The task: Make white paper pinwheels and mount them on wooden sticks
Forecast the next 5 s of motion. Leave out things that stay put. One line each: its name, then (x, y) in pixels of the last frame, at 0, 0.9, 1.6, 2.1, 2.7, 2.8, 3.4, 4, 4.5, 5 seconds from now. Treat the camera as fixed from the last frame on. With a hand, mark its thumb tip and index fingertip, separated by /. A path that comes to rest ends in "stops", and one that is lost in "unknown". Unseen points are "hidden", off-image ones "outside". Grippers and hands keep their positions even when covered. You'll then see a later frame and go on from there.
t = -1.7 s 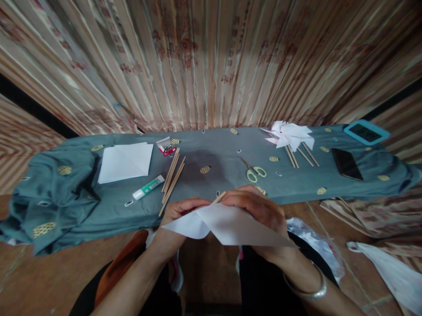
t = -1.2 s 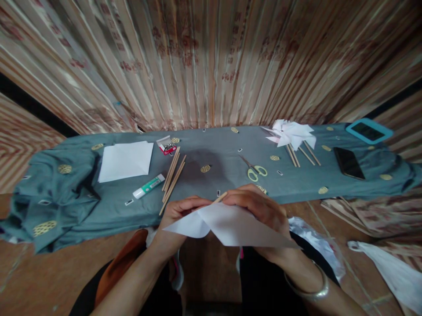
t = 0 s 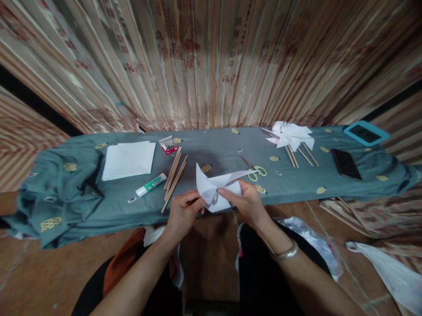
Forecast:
white paper pinwheel on a wooden stick: (217, 190) (216, 189) (216, 189) (216, 189) (216, 189) (216, 189) (218, 191) (227, 187) stops
left hand: (206, 200)/(205, 212) (208, 198)/(209, 205) (215, 205)/(214, 197) (215, 193)/(213, 199) (215, 193)/(211, 202) (215, 193)/(211, 203) (219, 198)/(217, 202) (213, 200)/(216, 206) (217, 201)/(217, 203) (216, 203)/(216, 204)
right hand: (217, 190)/(219, 187) (217, 189)/(221, 181) (218, 190)/(220, 186) (216, 192)/(219, 187) (215, 194)/(220, 189) (215, 195)/(219, 190) (217, 197)/(219, 192) (229, 188)/(231, 187) stops

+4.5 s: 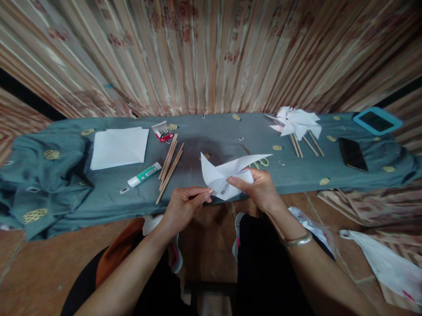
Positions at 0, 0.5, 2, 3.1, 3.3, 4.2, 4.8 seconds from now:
left hand: (214, 193)/(214, 195) (214, 195)/(214, 196) (220, 201)/(221, 200) (221, 204)/(219, 203) (221, 204)/(221, 204) (224, 199)/(224, 205) (224, 200)/(225, 206)
right hand: (228, 179)/(230, 179) (226, 180)/(228, 180) (226, 185)/(228, 183) (219, 186)/(226, 180) stops

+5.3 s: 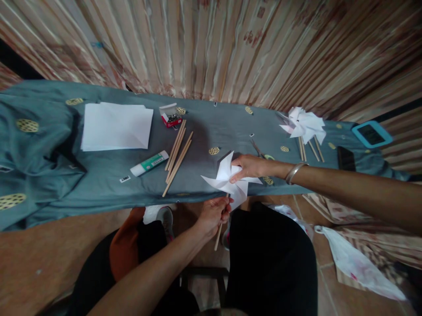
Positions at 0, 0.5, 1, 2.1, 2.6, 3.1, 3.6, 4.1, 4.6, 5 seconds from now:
white paper pinwheel on a wooden stick: (229, 181) (229, 180) (229, 181) (230, 130) (227, 125) (229, 119) (238, 124) (239, 124) (237, 128) (239, 128)
left hand: (233, 197)/(234, 203) (232, 197)/(233, 202) (231, 197)/(233, 202) (235, 153)/(233, 154) (235, 148)/(232, 147) (238, 157)/(232, 152) (236, 160)/(233, 156) (229, 160)/(230, 158) stops
right hand: (231, 183)/(238, 178) (230, 183)/(237, 178) (229, 183)/(236, 178) (253, 154)/(250, 152) (222, 176)/(220, 182) (229, 169)/(226, 175) (247, 149)/(244, 147) (245, 157)/(238, 157) (264, 145)/(261, 141) (256, 145)/(253, 141)

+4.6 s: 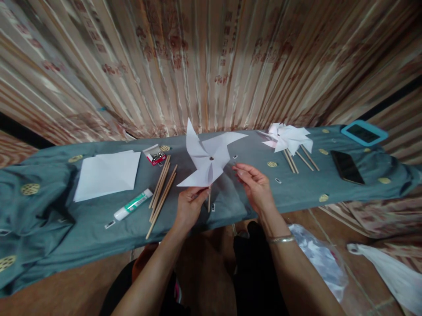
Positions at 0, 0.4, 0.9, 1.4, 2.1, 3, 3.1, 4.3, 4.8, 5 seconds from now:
white paper pinwheel on a wooden stick: (211, 159) (212, 159) (211, 158) (210, 157) (222, 163) (214, 159) (215, 160) (218, 163) stops
left hand: (211, 190)/(211, 185) (211, 190)/(212, 186) (210, 190)/(212, 185) (211, 189)/(213, 185) (219, 195)/(219, 192) (214, 192)/(214, 187) (213, 193)/(215, 188) (217, 195)/(217, 190) (217, 195)/(216, 196) (218, 197)/(218, 197)
right hand: (237, 172)/(237, 167) (227, 174)/(229, 169) (220, 183)/(220, 180) (231, 179)/(228, 182) (248, 171)/(248, 171) (225, 189)/(223, 194) (217, 199)/(213, 205) (231, 186)/(232, 191) (233, 199)/(226, 208) (258, 174)/(262, 164)

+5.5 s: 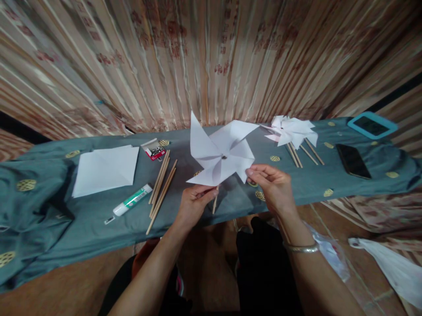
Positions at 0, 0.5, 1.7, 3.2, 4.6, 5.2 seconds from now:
white paper pinwheel on a wooden stick: (224, 157) (221, 155) (236, 159) hidden (230, 143) (244, 124)
left hand: (222, 191)/(219, 188) (219, 189)/(219, 186) (230, 195)/(230, 189) unknown
right hand: (245, 171)/(248, 170) (227, 185)/(227, 190) (277, 161)/(286, 142) (210, 201)/(214, 183) (231, 190)/(230, 194) (254, 162)/(253, 164)

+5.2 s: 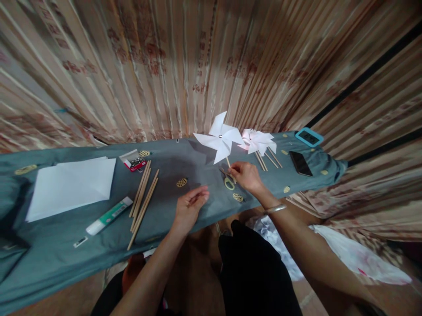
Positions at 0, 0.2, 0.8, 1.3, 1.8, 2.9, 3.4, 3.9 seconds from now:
white paper pinwheel on a wooden stick: (220, 138) (235, 141) (251, 141) (245, 142) (244, 143) (232, 149) stops
left hand: (211, 195)/(207, 189) (210, 198)/(207, 191) (214, 200)/(211, 194) (217, 202)/(214, 196) (217, 203)/(215, 197) (191, 214)/(196, 225) (207, 225)/(213, 223) (211, 231)/(212, 226)
right hand: (230, 169)/(229, 171) (245, 168)/(244, 169) (257, 161)/(258, 161) (253, 162)/(255, 162) (251, 160)/(257, 161) (132, 176)/(134, 179) (88, 217)/(85, 187) (92, 214)/(88, 191)

